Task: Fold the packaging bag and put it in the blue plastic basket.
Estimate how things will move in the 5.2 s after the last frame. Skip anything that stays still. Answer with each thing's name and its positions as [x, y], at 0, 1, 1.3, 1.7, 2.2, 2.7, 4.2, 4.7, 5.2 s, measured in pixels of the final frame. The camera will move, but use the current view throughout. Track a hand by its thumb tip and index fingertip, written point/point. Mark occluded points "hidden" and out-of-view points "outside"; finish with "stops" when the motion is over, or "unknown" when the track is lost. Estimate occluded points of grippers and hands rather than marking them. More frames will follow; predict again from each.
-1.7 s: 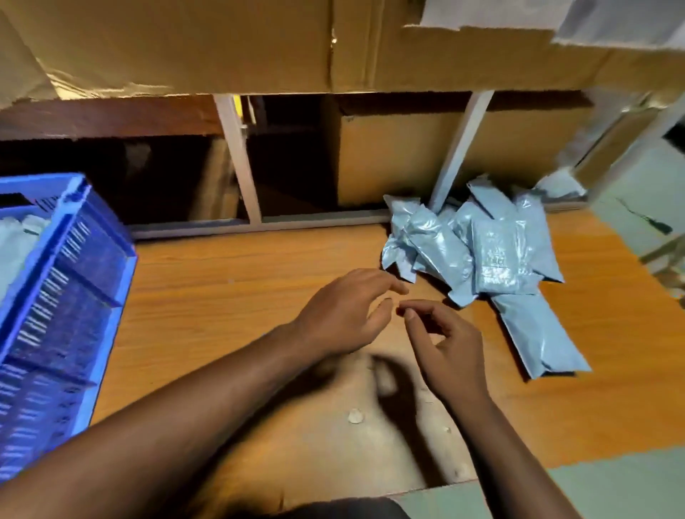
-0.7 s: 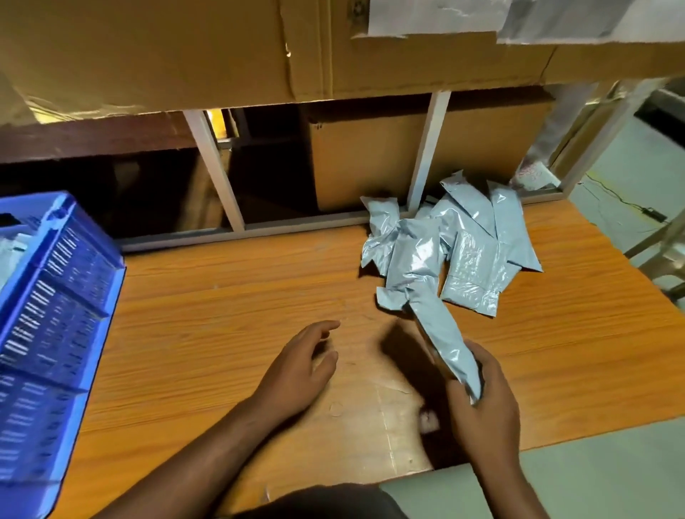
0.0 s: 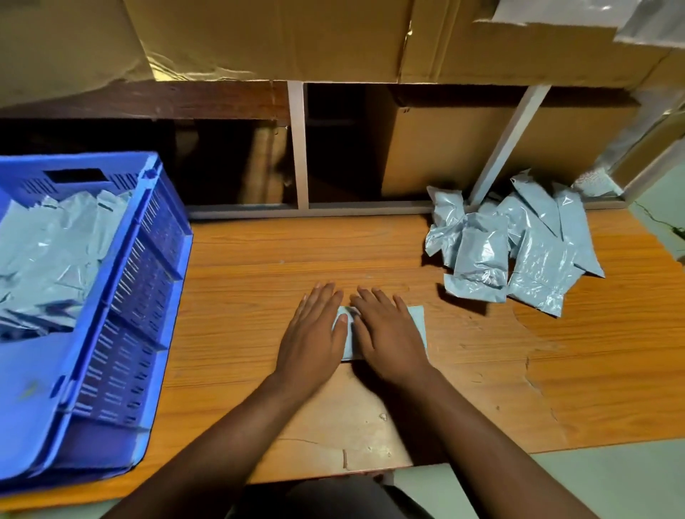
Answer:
grey plastic packaging bag: [369, 333] [374, 327] [376, 328] [374, 325] [370, 328] [370, 325] [369, 315] [371, 317] [376, 318]
left hand: [342, 315]/[338, 290] [347, 316]/[340, 299] [350, 318]/[340, 299] [352, 322]/[337, 295] [356, 316]/[346, 297] [353, 319]/[330, 295] [350, 302]/[333, 290] [353, 309]/[329, 288] [349, 310]/[320, 286]
right hand: [359, 320]/[352, 299] [355, 317]/[353, 297] [359, 318]/[358, 298] [377, 319]/[380, 288] [368, 314]/[361, 296] [380, 317]/[388, 286] [360, 297]/[352, 284] [377, 299]/[378, 274] [396, 301]/[396, 276]

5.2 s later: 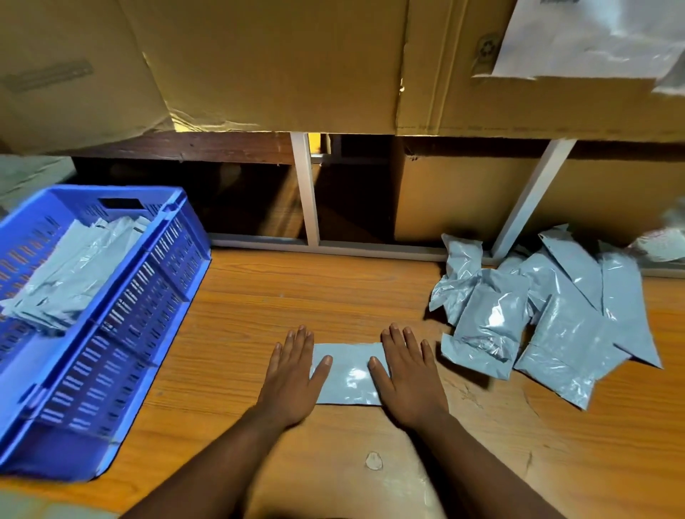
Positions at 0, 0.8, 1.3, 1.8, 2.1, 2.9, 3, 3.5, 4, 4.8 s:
grey plastic packaging bag: [349, 373] [307, 369] [149, 249] [2, 381] [23, 372] [15, 373] [14, 374] [21, 359] [6, 362] [6, 362]
left hand: [326, 359]/[307, 328] [313, 354]/[316, 343] [87, 265]/[92, 247] outside outside outside outside outside [45, 310]/[64, 290] [441, 383]/[449, 348]
right hand: [377, 358]/[387, 328] [330, 360]/[322, 316] [143, 250]/[131, 232] outside outside/[4, 369] outside outside outside [39, 282]/[32, 279] [468, 383]/[465, 375]

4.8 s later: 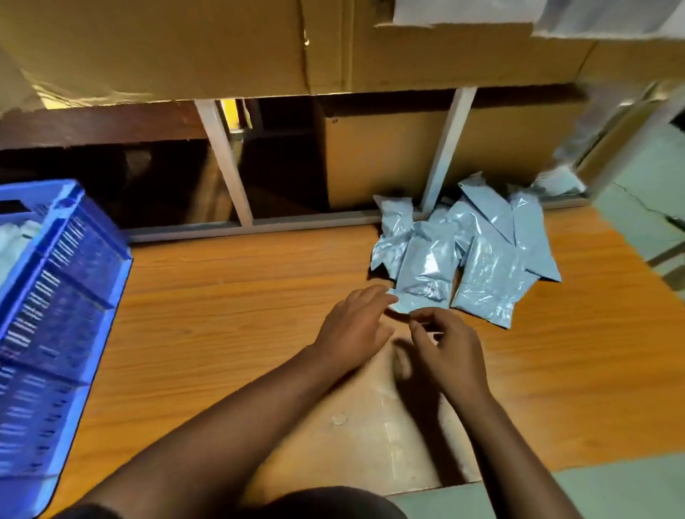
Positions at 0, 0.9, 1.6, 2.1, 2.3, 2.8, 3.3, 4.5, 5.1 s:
grey plastic packaging bag: [426, 268] [285, 352] [292, 353] [294, 355] [293, 354] [292, 356] [291, 357] [292, 351] [284, 304]
left hand: [390, 331]/[394, 299] [199, 353]/[225, 346] [269, 340]/[274, 318] [269, 338]/[276, 316] [271, 340]/[275, 317] [271, 346]/[258, 316] [274, 347]/[259, 318] [277, 342]/[264, 315] [248, 310]/[247, 304]
right hand: [413, 326]/[409, 319] [291, 363]/[299, 337] [282, 338]/[285, 319] [286, 337]/[289, 313] [282, 334]/[286, 311] [300, 332]/[311, 310] [298, 331]/[311, 305] [292, 328]/[308, 300] [302, 304]/[300, 289]

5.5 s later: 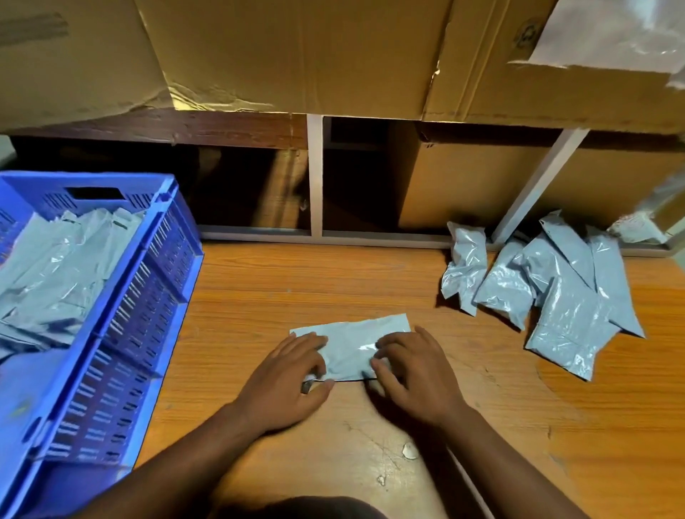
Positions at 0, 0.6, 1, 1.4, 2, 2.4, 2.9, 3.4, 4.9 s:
grey plastic packaging bag: [351, 347] [350, 350] [350, 349] [350, 351] [355, 351] [354, 354] [352, 351] [354, 358] [339, 362]
left hand: [331, 382]/[324, 374] [346, 344]/[345, 314] [344, 342]/[344, 314] [348, 349]/[321, 311] [335, 343]/[312, 308] [351, 323]/[344, 303] [352, 326]/[346, 302] [339, 335]/[329, 316] [342, 354]/[333, 329]
right hand: [376, 362]/[379, 361] [358, 327]/[359, 309] [357, 326]/[359, 306] [364, 337]/[378, 309] [380, 339]/[401, 310] [364, 322]/[365, 303] [360, 321]/[361, 305] [374, 337]/[375, 321] [354, 356]/[360, 327]

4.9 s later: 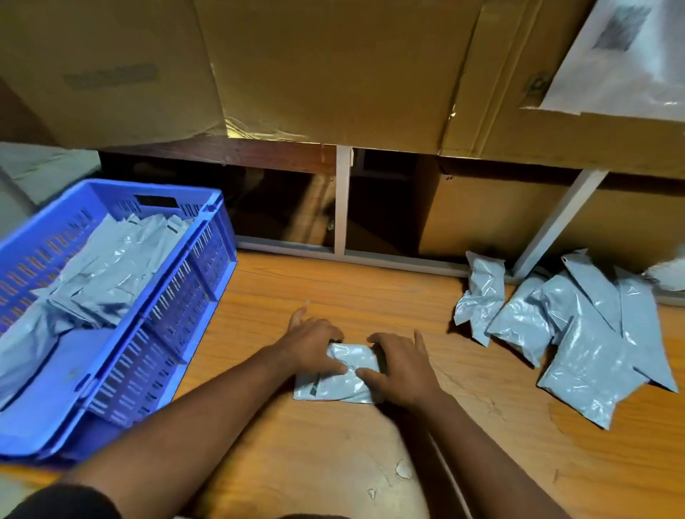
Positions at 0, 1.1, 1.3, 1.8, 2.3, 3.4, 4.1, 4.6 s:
grey plastic packaging bag: [345, 372] [23, 372] [19, 373] [32, 351] [54, 366] hidden hidden hidden
grey plastic packaging bag: [590, 371] [590, 371] [590, 371] [590, 371] [590, 371] [590, 371] [596, 374] [477, 403]
left hand: [348, 365]/[343, 341] outside outside outside outside [418, 333]/[433, 323] [582, 387]/[566, 375] [469, 373]/[471, 364]
right hand: [359, 368]/[368, 341] [60, 329]/[44, 337] [45, 343]/[38, 349] [7, 355]/[51, 342] [17, 359]/[80, 328] [450, 351]/[440, 337] [649, 426]/[646, 417] [525, 376]/[517, 368]

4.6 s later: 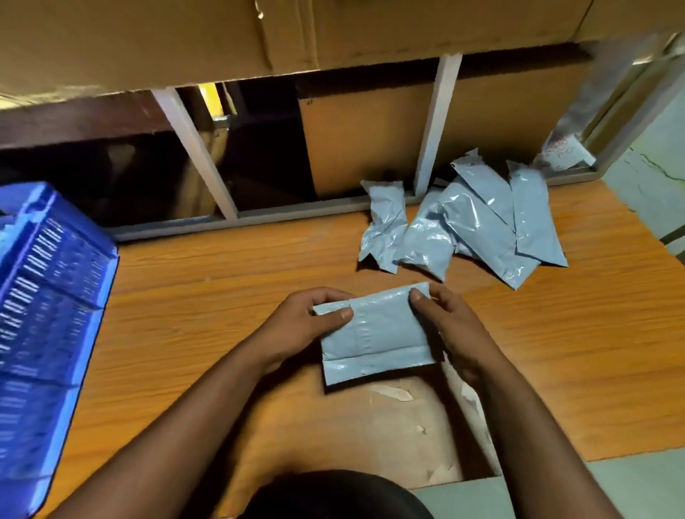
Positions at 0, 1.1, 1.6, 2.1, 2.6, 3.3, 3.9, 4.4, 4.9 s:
grey plastic packaging bag: [377, 334] [239, 356] [244, 352] [240, 359] [227, 358] [240, 328] [243, 319] [242, 327] [236, 331]
left hand: [351, 310]/[356, 300] [250, 346]/[252, 325] [253, 347]/[251, 322] [245, 364]/[232, 332] [234, 348]/[230, 342] [248, 324]/[251, 301] [247, 326]/[249, 304] [243, 336]/[232, 310] [237, 327]/[233, 296]
right hand: [411, 296]/[408, 289] [262, 341]/[266, 318] [262, 337]/[266, 317] [281, 354]/[290, 317] [273, 328]/[276, 315] [260, 323]/[261, 301] [262, 326]/[265, 301] [281, 324]/[291, 295] [278, 317]/[285, 290]

